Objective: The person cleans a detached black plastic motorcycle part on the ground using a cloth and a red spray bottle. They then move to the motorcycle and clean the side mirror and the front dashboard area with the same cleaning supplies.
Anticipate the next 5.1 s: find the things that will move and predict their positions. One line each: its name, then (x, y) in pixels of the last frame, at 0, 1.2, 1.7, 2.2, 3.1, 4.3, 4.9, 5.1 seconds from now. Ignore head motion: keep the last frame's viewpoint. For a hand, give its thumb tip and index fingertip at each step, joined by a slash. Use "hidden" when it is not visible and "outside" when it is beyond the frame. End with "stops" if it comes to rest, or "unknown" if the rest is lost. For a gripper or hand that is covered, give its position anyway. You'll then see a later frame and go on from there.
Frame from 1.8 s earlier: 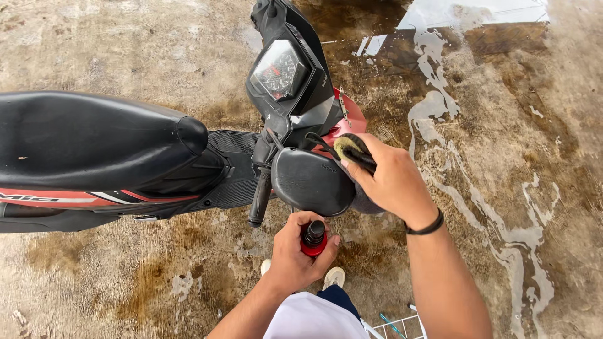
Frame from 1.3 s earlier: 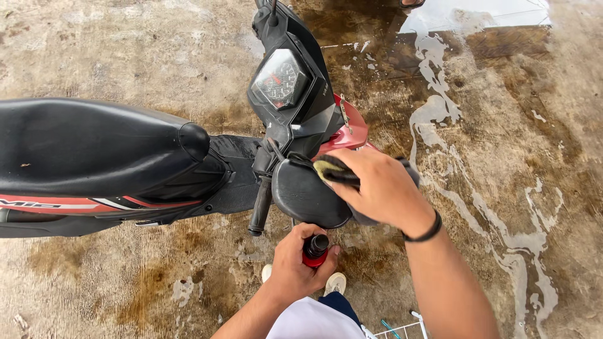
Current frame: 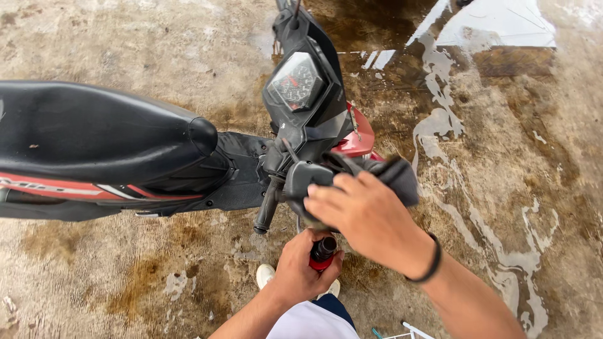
red spray bottle: (321, 259) (336, 271) hidden hidden (296, 223) (296, 241) stops
gray and yellow-green microfiber cloth: (377, 184) (389, 239) (384, 245) (412, 221) (382, 199) (382, 186) (368, 184) (345, 189)
left hand: (339, 254)/(331, 235) (352, 265)/(347, 219) (322, 214)/(344, 167) (316, 209)/(340, 166) (312, 221)/(288, 168) (311, 223)/(274, 180) (312, 228)/(273, 186) (315, 231)/(277, 188)
right hand: (326, 211)/(308, 199) (416, 218)/(408, 198) (415, 225)/(410, 204) (423, 208)/(428, 194) (356, 193)/(358, 174) (355, 217)/(330, 209) (338, 209)/(314, 203) (310, 189)/(296, 179)

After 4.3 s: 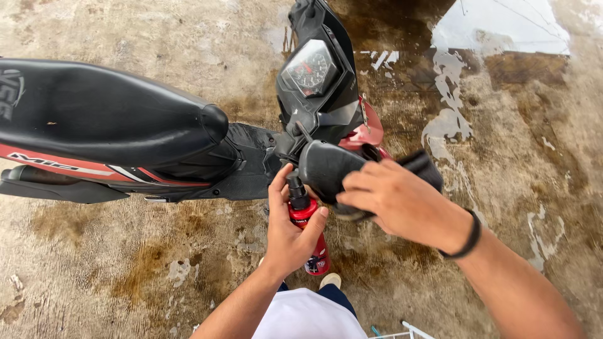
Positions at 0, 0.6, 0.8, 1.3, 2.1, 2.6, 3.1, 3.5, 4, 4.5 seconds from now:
red spray bottle: (307, 229) (307, 231) (310, 230) (307, 231) (314, 239) (297, 227) (309, 198) (292, 217) (300, 200) (307, 191)
gray and yellow-green microfiber cloth: (396, 179) (383, 176) (358, 181) (385, 201) (380, 204) (359, 192) (429, 220) (421, 194) (408, 192) (410, 190)
left hand: (323, 212)/(289, 169) (323, 217)/(287, 174) (326, 221)/(291, 176) (325, 224)/(291, 177) (332, 238)/(294, 191) (317, 219)/(295, 177) (313, 208)/(338, 163) (321, 220)/(310, 151) (315, 202)/(328, 157) (311, 196)/(331, 142)
right hand: (367, 208)/(344, 199) (351, 200)/(327, 192) (323, 180)/(310, 168) (380, 221)/(354, 204) (360, 219)/(343, 204) (341, 197)/(326, 187) (420, 222)/(412, 196) (405, 192)/(400, 167) (387, 186)/(387, 165) (388, 190)/(385, 167)

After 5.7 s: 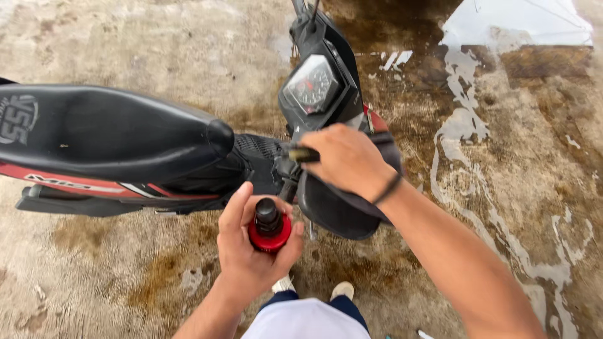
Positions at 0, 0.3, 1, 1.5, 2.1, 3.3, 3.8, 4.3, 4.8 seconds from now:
red spray bottle: (269, 233) (263, 220) (276, 221) (274, 223) (287, 225) (293, 230) (309, 240) (393, 242) (453, 243)
gray and yellow-green microfiber cloth: (358, 169) (370, 177) (354, 194) (386, 216) (350, 248) (388, 218) (383, 225) (414, 234) (441, 197)
left hand: (300, 217)/(249, 172) (292, 215)/(240, 170) (299, 215)/(266, 166) (296, 216)/(264, 167) (307, 219)/(283, 171) (312, 223)/(284, 177) (322, 243)/(301, 191) (403, 237)/(381, 193) (470, 227)/(443, 189)
right hand: (303, 163)/(305, 150) (318, 212)/(311, 210) (324, 199)/(315, 180) (365, 211)/(357, 191) (334, 249)/(336, 229) (376, 203)/(381, 189) (370, 227)/(377, 207) (392, 232)/(401, 211) (439, 181)/(434, 170)

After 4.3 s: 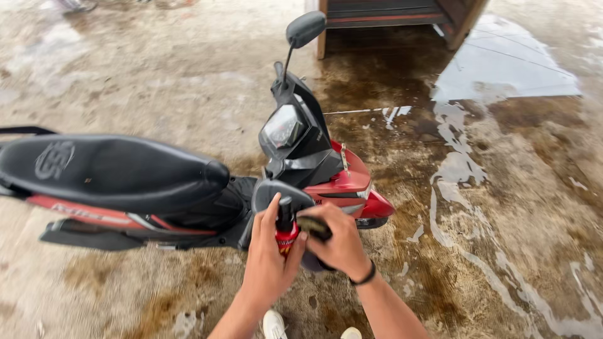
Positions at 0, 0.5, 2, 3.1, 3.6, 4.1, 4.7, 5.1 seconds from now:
red spray bottle: (285, 237) (336, 238) (324, 161) (324, 169) (327, 165) (323, 172) (325, 172) (320, 177)
gray and yellow-green microfiber cloth: (316, 235) (355, 209) (345, 171) (349, 164) (322, 145) (321, 146) (318, 152) (316, 131)
left hand: (298, 234)/(273, 195) (354, 225)/(319, 190) (324, 156)/(307, 135) (313, 158)/(295, 148) (318, 158)/(292, 146) (319, 165)/(290, 152) (320, 164)/(291, 151) (317, 169)/(287, 158)
right hand: (298, 234)/(302, 214) (350, 193)/(347, 185) (343, 150)/(339, 148) (337, 155)/(332, 154) (315, 150)/(310, 135) (320, 153)/(312, 132) (317, 157)/(306, 149) (309, 131)/(308, 117)

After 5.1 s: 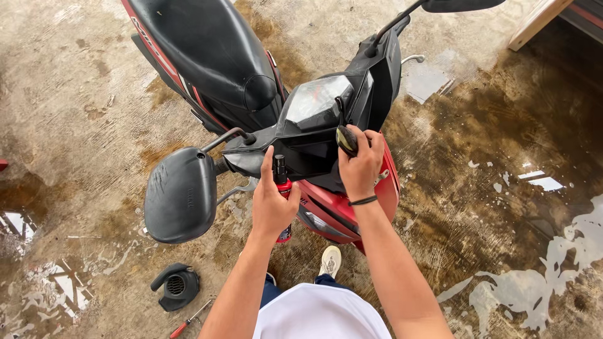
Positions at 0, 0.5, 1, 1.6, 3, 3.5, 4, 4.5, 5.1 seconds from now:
red spray bottle: (283, 196) (275, 197) (277, 194) (269, 199) (255, 212) (247, 213) (246, 230) (246, 238) (245, 236)
gray and yellow-green microfiber cloth: (346, 148) (345, 146) (348, 159) (327, 177) (288, 175) (273, 185) (266, 179) (285, 179) (264, 169)
left hand: (293, 185)/(267, 147) (285, 185)/(258, 147) (286, 181)/(266, 148) (274, 188)/(256, 158) (262, 202)/(242, 173) (259, 205)/(243, 181) (249, 202)/(248, 197) (243, 208)/(243, 205) (251, 212)/(248, 205)
right hand: (340, 140)/(349, 125) (336, 145)/(343, 125) (335, 154)/(348, 138) (317, 183)/(319, 164) (263, 182)/(261, 157) (270, 188)/(267, 163) (263, 180)/(255, 158) (244, 176)/(232, 159) (241, 173)/(236, 151)

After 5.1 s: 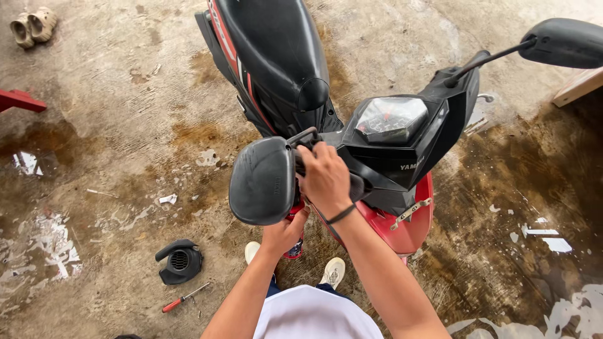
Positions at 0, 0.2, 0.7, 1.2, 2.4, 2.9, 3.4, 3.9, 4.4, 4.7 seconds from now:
red spray bottle: (295, 231) (297, 220) (309, 222) (301, 222) (365, 194) (396, 193) (403, 195) (390, 215) (368, 234) (363, 234)
gray and yellow-green microfiber cloth: (325, 169) (340, 165) (332, 171) (335, 178) (405, 185) (453, 154) (434, 178) (408, 198) (384, 187) (412, 200)
left hand: (306, 209)/(303, 200) (310, 211)/(305, 202) (321, 214)/(305, 182) (310, 211)/(308, 204) (377, 186)/(368, 149) (411, 185)/(402, 150) (413, 188)/(407, 153) (400, 206)/(391, 171) (375, 216)/(360, 181) (370, 219)/(355, 182)
right hand: (302, 169)/(304, 147) (330, 172)/(336, 149) (326, 181)/(326, 158) (307, 179)/(305, 158) (394, 188)/(400, 165) (445, 150)/(458, 142) (427, 178)/(440, 163) (395, 199)/(410, 179) (366, 189)/(381, 157) (400, 202)/(410, 180)

